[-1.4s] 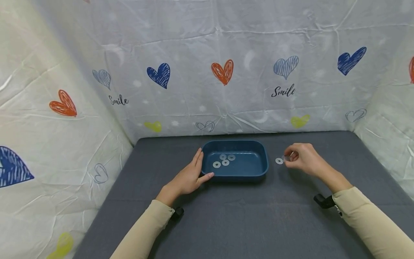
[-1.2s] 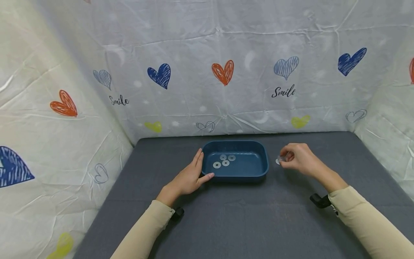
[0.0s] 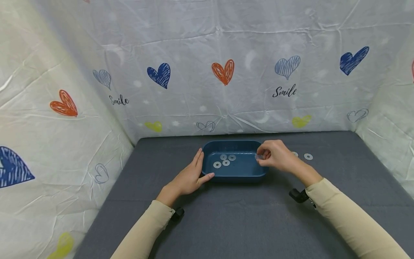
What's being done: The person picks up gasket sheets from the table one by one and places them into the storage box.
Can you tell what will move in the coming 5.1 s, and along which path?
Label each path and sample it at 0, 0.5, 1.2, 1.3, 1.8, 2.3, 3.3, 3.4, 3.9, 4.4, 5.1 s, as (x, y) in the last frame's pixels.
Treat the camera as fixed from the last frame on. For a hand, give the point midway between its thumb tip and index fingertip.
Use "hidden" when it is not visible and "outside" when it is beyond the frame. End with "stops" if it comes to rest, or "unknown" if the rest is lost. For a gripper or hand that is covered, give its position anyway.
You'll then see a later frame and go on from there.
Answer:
round metal gasket: (259, 157) (245, 159) (230, 163) (229, 164) (226, 168) stops
right hand: (243, 157) (230, 159) (215, 163) (214, 163) (211, 168) (210, 170) (222, 166) (225, 166) (235, 165) (248, 163) (274, 157)

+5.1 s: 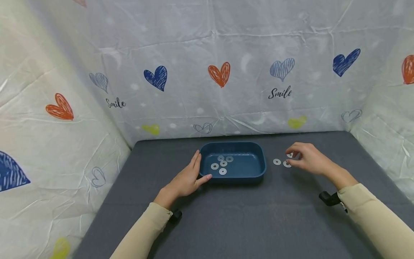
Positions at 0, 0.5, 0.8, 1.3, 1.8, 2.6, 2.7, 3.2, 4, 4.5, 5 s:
round metal gasket: (287, 164) (287, 164) (287, 164) (287, 163) (287, 163) (287, 164) (287, 164) (288, 161) (286, 160) (281, 158) (270, 159)
right hand: (271, 158) (273, 160) (272, 161) (270, 162) (270, 162) (271, 163) (271, 163) (272, 162) (270, 160) (264, 160) (255, 159)

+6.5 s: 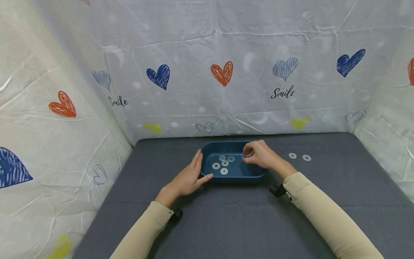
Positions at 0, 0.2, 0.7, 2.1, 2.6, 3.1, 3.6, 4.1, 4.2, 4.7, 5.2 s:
right hand: (230, 156) (227, 156) (223, 157) (225, 157) (228, 157) (239, 158) (255, 157) (262, 158) (262, 159) stops

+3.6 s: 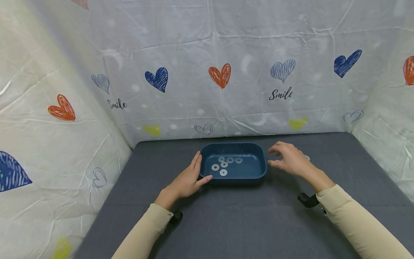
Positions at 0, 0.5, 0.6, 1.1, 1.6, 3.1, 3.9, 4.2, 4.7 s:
right hand: (254, 158) (260, 159) (261, 160) (263, 161) (263, 162) (262, 162) (263, 159) stops

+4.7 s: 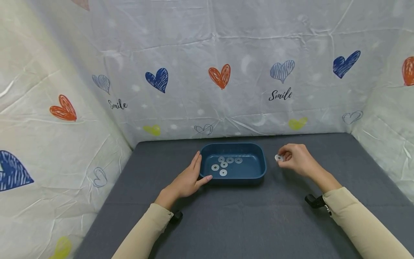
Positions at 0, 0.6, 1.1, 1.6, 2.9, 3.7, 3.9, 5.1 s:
round metal gasket: (279, 158) (275, 158) (265, 160) (256, 160) (238, 161) (232, 167) stops
right hand: (264, 157) (260, 158) (250, 160) (241, 161) (223, 162) (217, 167) (217, 168) (232, 167)

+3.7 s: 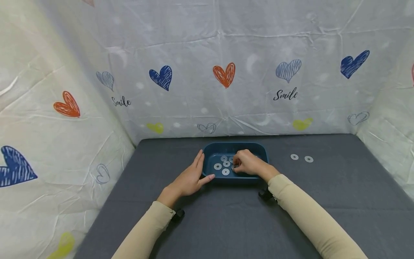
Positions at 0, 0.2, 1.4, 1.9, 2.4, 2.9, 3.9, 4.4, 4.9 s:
right hand: (220, 167) (219, 167) (235, 167) (246, 167) (262, 167) (279, 166) (290, 161) (293, 158) (293, 157)

